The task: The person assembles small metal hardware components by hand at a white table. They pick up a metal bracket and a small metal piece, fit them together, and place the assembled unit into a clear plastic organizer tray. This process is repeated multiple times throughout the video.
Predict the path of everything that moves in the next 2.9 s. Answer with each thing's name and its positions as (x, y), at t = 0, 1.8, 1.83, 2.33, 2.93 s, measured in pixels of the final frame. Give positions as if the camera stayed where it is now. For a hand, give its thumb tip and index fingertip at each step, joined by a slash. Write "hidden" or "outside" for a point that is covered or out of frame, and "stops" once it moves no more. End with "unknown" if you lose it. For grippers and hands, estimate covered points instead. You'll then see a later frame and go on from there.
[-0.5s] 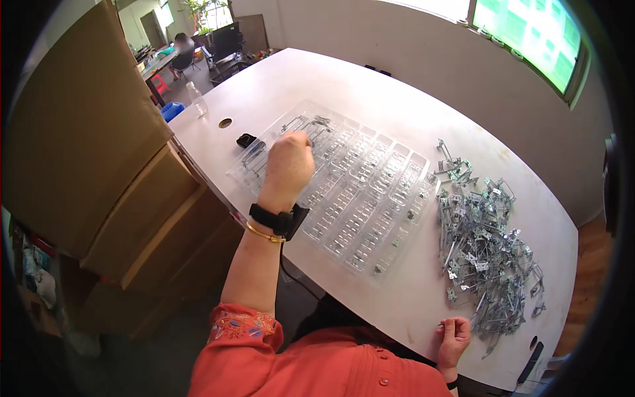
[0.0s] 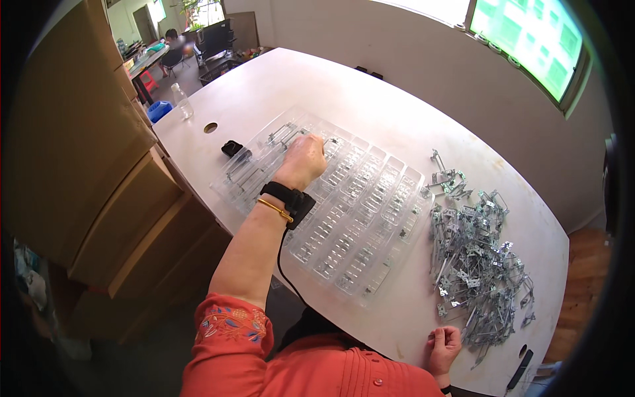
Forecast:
left hand: (315, 153)/(317, 155) (379, 300)/(381, 275) (381, 308)/(383, 285) (391, 334)/(388, 326) (391, 319)/(381, 318)
right hand: (440, 328)/(440, 331) (437, 332)/(438, 334) (437, 333)/(439, 335) (436, 347)/(438, 345) (442, 349)/(442, 350)

